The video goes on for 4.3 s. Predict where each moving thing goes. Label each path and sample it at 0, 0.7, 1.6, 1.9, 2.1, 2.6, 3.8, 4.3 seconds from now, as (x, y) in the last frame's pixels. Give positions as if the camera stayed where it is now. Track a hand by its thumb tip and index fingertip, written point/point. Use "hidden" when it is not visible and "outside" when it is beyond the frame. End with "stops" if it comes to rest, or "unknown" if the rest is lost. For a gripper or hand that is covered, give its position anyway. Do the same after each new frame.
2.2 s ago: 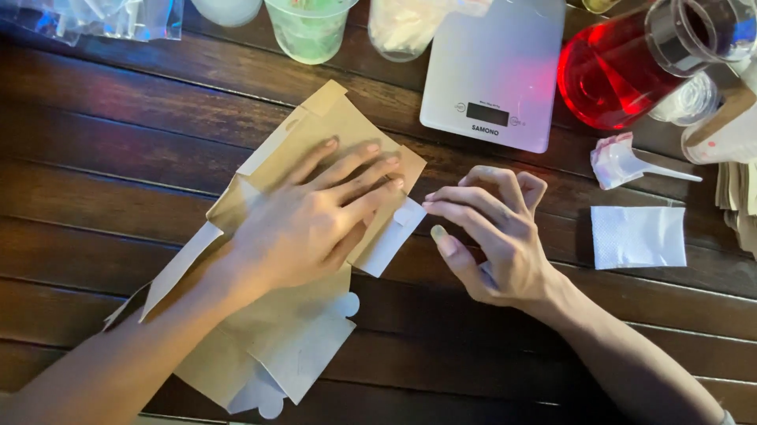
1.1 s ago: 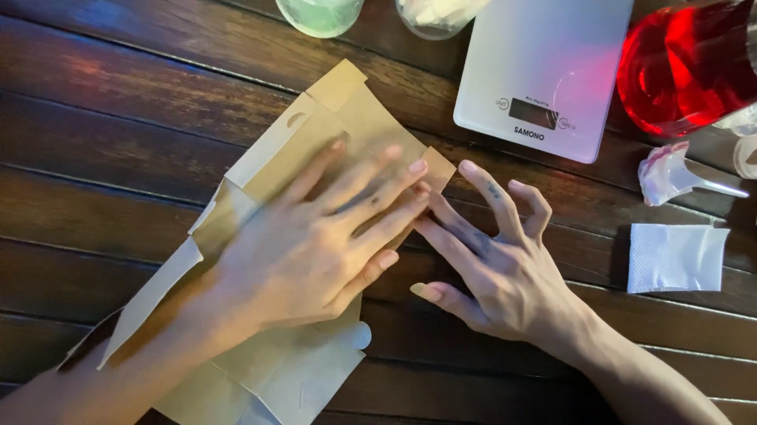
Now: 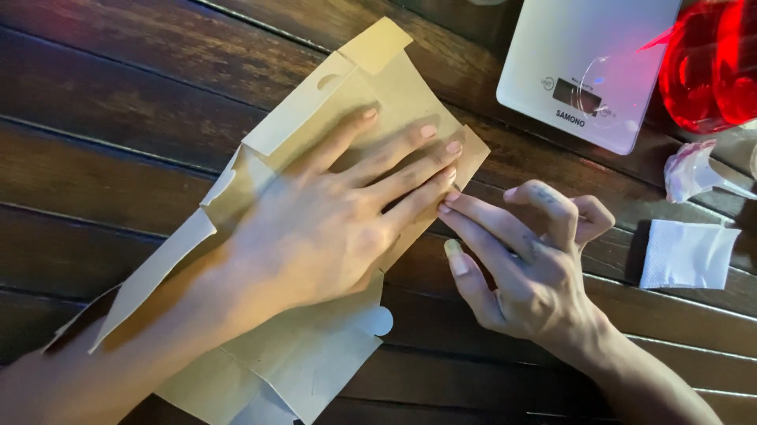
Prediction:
flat brown cardboard box blank: (296, 236) (298, 238) (305, 235) (317, 235) (327, 234) (326, 227) (326, 223) (339, 224)
left hand: (390, 233)/(452, 174) (393, 237)/(455, 172) (399, 210)/(454, 145) (398, 203)/(454, 135) (396, 193)/(458, 123) (411, 180)/(455, 113) (411, 181)/(455, 109) (409, 188)/(469, 106)
right hand: (458, 241)/(444, 209) (453, 247)/(446, 219) (436, 260)/(443, 199) (442, 260)/(447, 200) (454, 249)/(452, 191) (437, 256)/(435, 223) (443, 246)/(445, 186) (441, 247)/(468, 155)

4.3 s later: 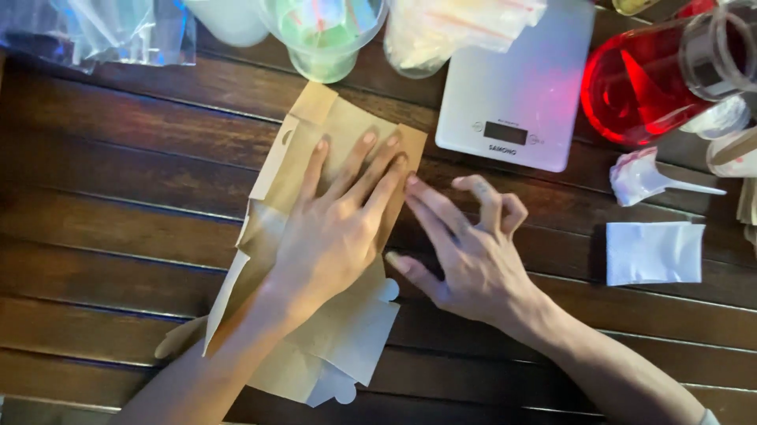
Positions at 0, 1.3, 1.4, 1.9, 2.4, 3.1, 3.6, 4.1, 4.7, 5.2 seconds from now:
flat brown cardboard box blank: (319, 250) (323, 248) (322, 250) (324, 250) (332, 253) (325, 285) (316, 327) (341, 316) (426, 341) (455, 337)
left hand: (375, 219)/(403, 157) (379, 207)/(408, 163) (387, 209)/(406, 161) (378, 211)/(406, 155) (374, 199)/(407, 153) (386, 240)/(408, 189) (357, 284)/(393, 215) (368, 250)/(356, 183) (371, 306)/(346, 316) (364, 317)/(351, 297)
right hand: (393, 261)/(412, 191) (385, 288)/(405, 217) (383, 290)/(400, 224) (388, 274)/(388, 253) (397, 266)/(399, 253) (410, 266)/(399, 257) (400, 304)/(394, 291) (403, 384)/(385, 313) (458, 378)/(459, 313) (427, 326)/(417, 282)

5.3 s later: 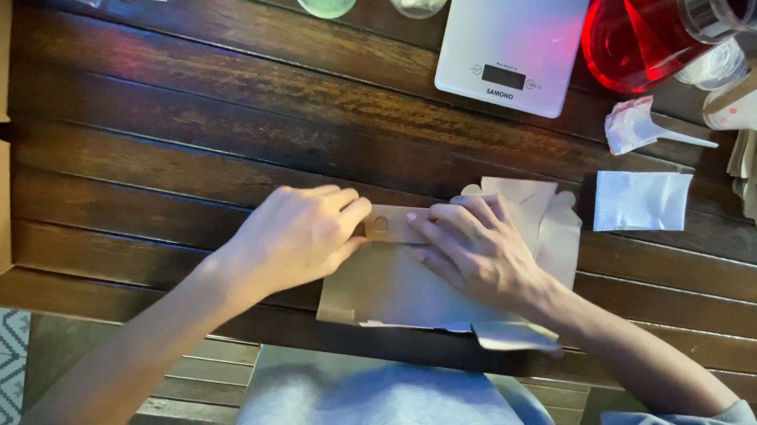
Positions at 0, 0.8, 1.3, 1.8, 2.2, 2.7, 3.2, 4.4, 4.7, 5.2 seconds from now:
left hand: (362, 242)/(355, 220) (396, 217)/(387, 207) (391, 222)/(375, 198) (359, 200)/(333, 208) (361, 218)/(385, 205) (381, 229)/(391, 211) (379, 236)/(391, 220) (384, 231)/(399, 205) (380, 236)/(396, 205) (351, 229)/(368, 205)
right hand: (415, 250)/(414, 213) (409, 234)/(413, 201) (424, 222)/(427, 209) (420, 238)/(427, 209) (413, 235)/(420, 210) (414, 239)/(412, 208) (412, 248)/(415, 211) stops

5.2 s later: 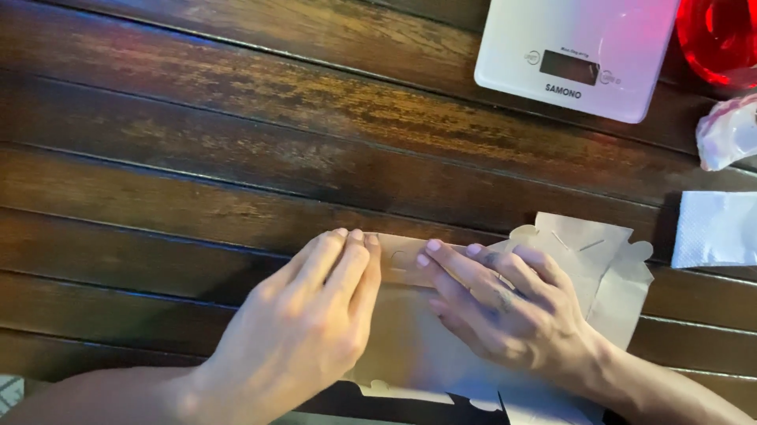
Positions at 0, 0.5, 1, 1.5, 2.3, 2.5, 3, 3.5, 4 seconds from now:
flat brown cardboard box blank: (471, 321) (465, 319) (468, 319) (470, 317) (471, 320) (474, 322) (476, 321) (454, 323) (452, 323)
left hand: (351, 275)/(374, 242) (374, 285)/(388, 236) (372, 285)/(391, 237) (374, 287)/(395, 240) (380, 284)/(409, 244) (381, 271)/(414, 240) (360, 274)/(378, 238) (346, 283)/(358, 238) (362, 288)/(379, 234)
right hand: (430, 298)/(427, 259) (427, 295)/(420, 249) (417, 311)/(419, 249) (425, 301)/(438, 243) (439, 290)/(427, 244) (459, 293)/(429, 244) (459, 297)/(429, 245) (461, 293)/(426, 244) (441, 292)/(428, 242)

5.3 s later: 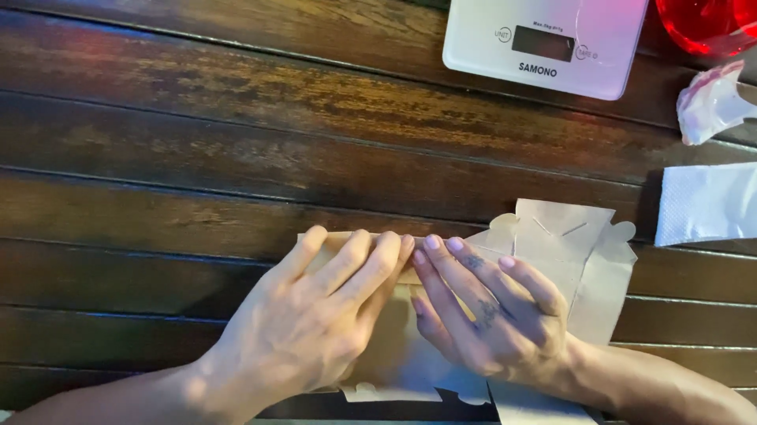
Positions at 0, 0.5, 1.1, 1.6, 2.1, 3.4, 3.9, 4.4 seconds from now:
left hand: (371, 298)/(399, 248) (351, 294)/(370, 252) (339, 276)/(366, 227) (335, 293)/(378, 225) (344, 284)/(370, 227) (370, 323)/(353, 238) (371, 323)/(372, 243) (368, 322)/(376, 243)
right hand: (420, 296)/(415, 253) (416, 298)/(416, 260) (414, 294)/(399, 254) (398, 300)/(418, 236) (414, 293)/(455, 247) (413, 282)/(451, 244) (397, 317)/(402, 236) (418, 324)/(451, 247)

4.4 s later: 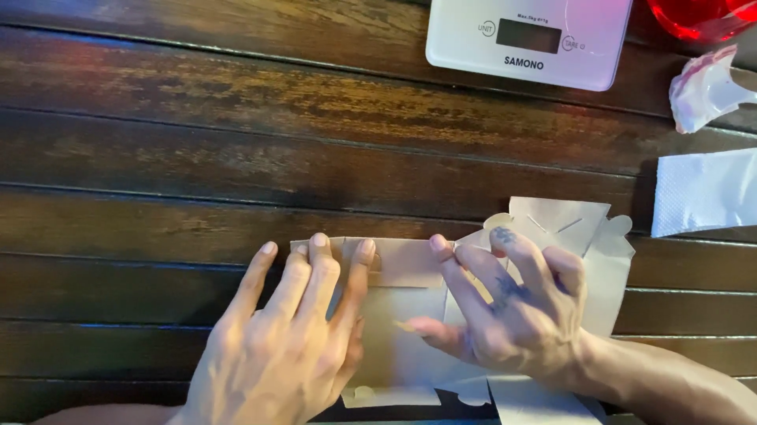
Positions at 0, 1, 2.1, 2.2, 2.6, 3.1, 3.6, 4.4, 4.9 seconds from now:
flat brown cardboard box blank: (450, 316) (429, 323) (450, 317) (451, 316) (451, 315) (448, 322) (444, 329) (411, 309) (411, 318)
left hand: (359, 325)/(364, 245) (355, 321)/(333, 236) (360, 306)/(395, 246) (361, 295)/(394, 242) (351, 270)/(364, 237) (347, 289)/(330, 245) (363, 281)/(294, 287) (291, 238)/(266, 235) (298, 271)/(290, 269)
right hand: (407, 327)/(439, 247) (404, 308)/(431, 243) (390, 333)/(421, 251) (398, 328)/(431, 255) (418, 314)/(446, 248) (424, 310)/(445, 249) (418, 308)/(445, 254) (463, 247)/(483, 198) (476, 253)/(456, 253)

